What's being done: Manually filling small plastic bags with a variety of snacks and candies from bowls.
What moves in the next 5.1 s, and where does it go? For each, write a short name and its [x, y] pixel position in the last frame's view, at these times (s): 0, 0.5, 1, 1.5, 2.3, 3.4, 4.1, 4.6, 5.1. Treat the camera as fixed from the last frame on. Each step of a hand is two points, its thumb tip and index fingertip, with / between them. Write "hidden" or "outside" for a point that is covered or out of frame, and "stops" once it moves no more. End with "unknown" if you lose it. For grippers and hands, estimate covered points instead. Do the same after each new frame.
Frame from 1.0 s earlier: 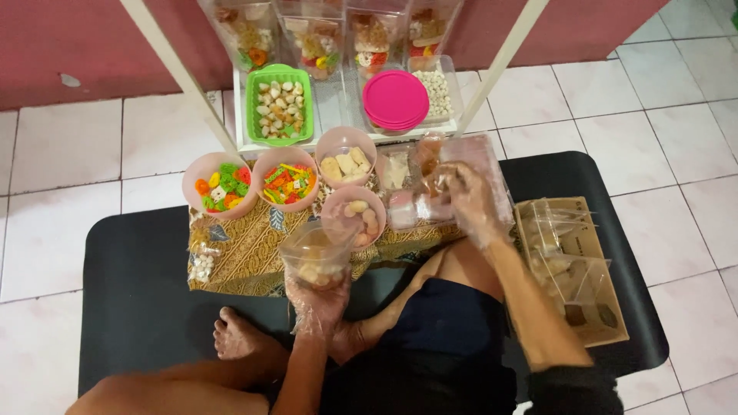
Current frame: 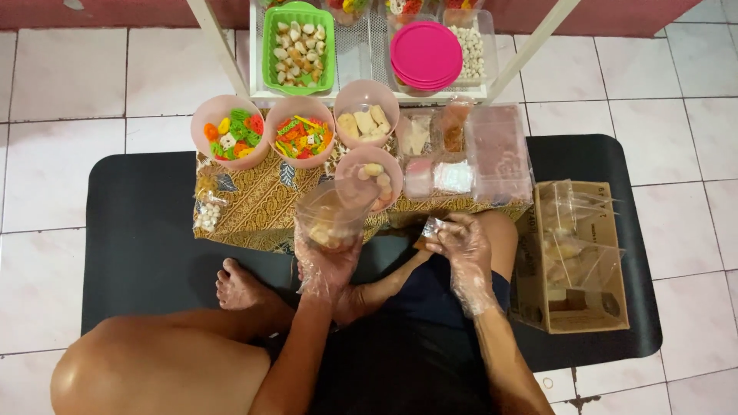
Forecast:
clear plastic bag of snacks: [331, 217] [333, 215] [332, 215] [341, 213] [331, 233] [451, 127] [411, 166] [405, 162] [411, 171]
small brown seasoning sachet: [429, 234] [443, 266] [416, 240] [361, 188] hidden [416, 176] hidden hidden hidden
left hand: [295, 217]/[326, 208] [302, 221]/[328, 214] [296, 219]/[326, 208] [290, 208]/[329, 206] [305, 207]/[350, 205] [328, 150]/[400, 125] [405, 113]/[386, 100] [405, 134]/[384, 115] [411, 143]/[387, 130]
right hand: [439, 232]/[449, 216] [435, 278]/[439, 257] [452, 267]/[450, 256] [364, 184]/[364, 178] [293, 233]/[329, 219] [473, 158]/[483, 129] [475, 131]/[459, 108] [474, 126]/[462, 128] [458, 138]/[456, 136]

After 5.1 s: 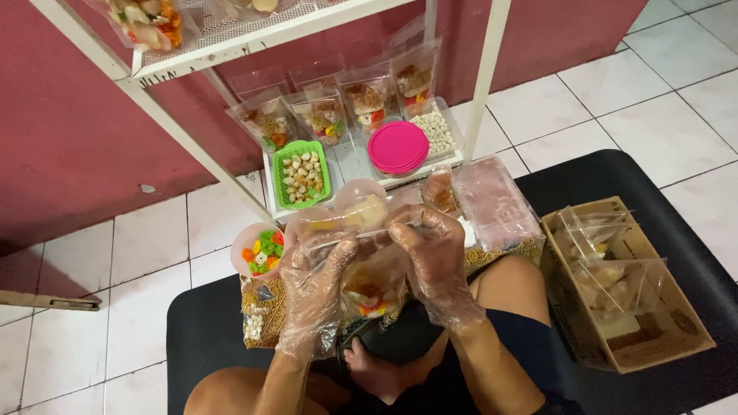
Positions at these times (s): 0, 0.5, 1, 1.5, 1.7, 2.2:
left hand: [362, 240]/[347, 233] [361, 240]/[350, 233] [338, 239]/[341, 236] [347, 237]/[348, 234] [351, 239]/[354, 237] [372, 248]/[350, 235]
right hand: [389, 228]/[389, 226] [376, 233]/[391, 212] [390, 234]/[409, 216] [393, 236]/[410, 221] [394, 240]/[411, 223] [380, 243]/[400, 227]

